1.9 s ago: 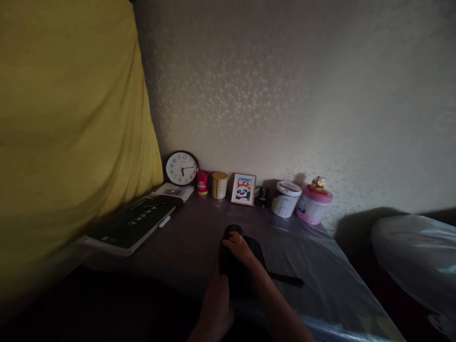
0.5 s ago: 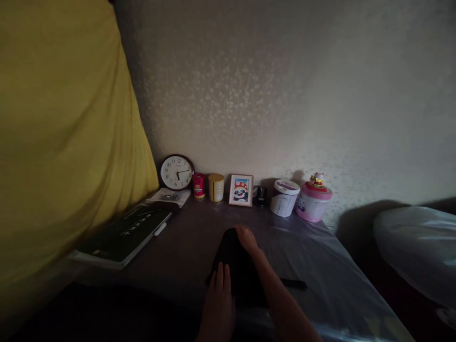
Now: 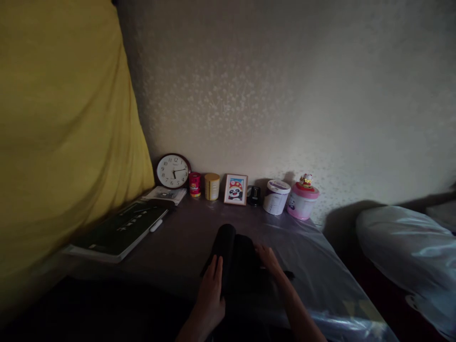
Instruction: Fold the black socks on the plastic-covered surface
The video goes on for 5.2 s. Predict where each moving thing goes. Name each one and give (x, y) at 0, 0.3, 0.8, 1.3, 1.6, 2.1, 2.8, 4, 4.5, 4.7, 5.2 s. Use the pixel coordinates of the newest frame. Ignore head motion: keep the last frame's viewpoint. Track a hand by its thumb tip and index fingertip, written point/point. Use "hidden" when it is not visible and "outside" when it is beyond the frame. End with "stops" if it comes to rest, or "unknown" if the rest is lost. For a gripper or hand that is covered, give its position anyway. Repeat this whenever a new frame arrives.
left hand: (217, 297)/(221, 258) (214, 298)/(220, 259) (220, 293)/(217, 260) (214, 298)/(219, 267) (214, 298)/(213, 276) (224, 278)/(228, 264) (220, 284)/(224, 256) (210, 287)/(214, 248) (215, 290)/(215, 254) unknown

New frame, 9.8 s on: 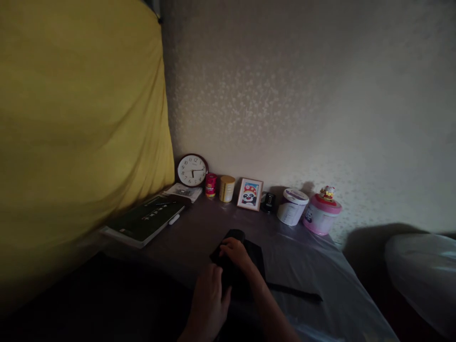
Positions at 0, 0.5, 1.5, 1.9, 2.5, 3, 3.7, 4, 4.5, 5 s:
left hand: (225, 286)/(224, 270) (226, 292)/(230, 265) (227, 291)/(227, 260) (230, 291)/(227, 260) (222, 302)/(226, 260) (219, 302)/(225, 262) (222, 297)/(227, 262) stops
right hand: (222, 246)/(221, 243) (224, 254)/(219, 255) (258, 235)/(254, 238) (267, 261)/(262, 264) (255, 257)/(254, 257) (232, 246)/(235, 238) (226, 248)/(223, 253) (225, 253)/(220, 255) (230, 239)/(223, 241) (260, 238)/(256, 240)

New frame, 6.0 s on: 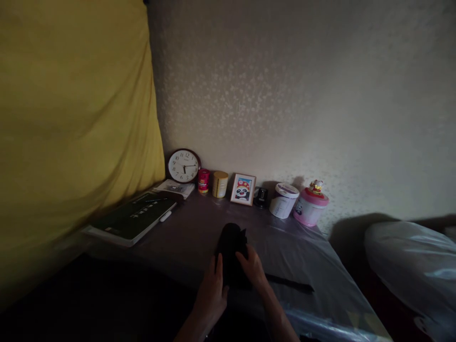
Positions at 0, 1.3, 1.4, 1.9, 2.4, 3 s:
right hand: (238, 252)/(240, 244) (216, 246)/(213, 244) (216, 245)/(213, 246) (217, 248)/(211, 248) (222, 227)/(217, 230) (248, 239)/(244, 239)

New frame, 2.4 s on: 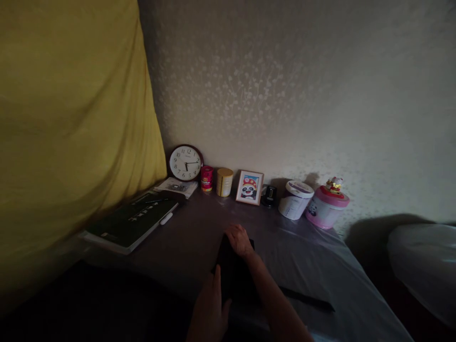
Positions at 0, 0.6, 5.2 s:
black folding umbrella: (231, 263) (232, 266) (249, 266)
right hand: (227, 233)/(221, 235) (257, 246)/(252, 246) (250, 254)/(255, 241)

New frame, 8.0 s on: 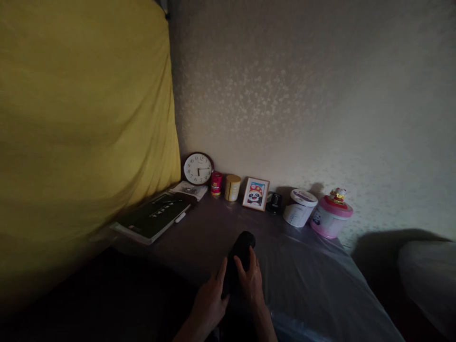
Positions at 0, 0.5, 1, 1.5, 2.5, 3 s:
left hand: (223, 298)/(226, 260) (224, 294)/(231, 261) (223, 294)/(232, 267) (219, 302)/(224, 265) (212, 303)/(225, 271) (211, 303)/(225, 272)
right hand: (238, 258)/(248, 246) (242, 268)/(242, 268) (235, 257)/(232, 258) (238, 245)/(234, 244) (257, 263)/(252, 258) (249, 270)/(244, 264)

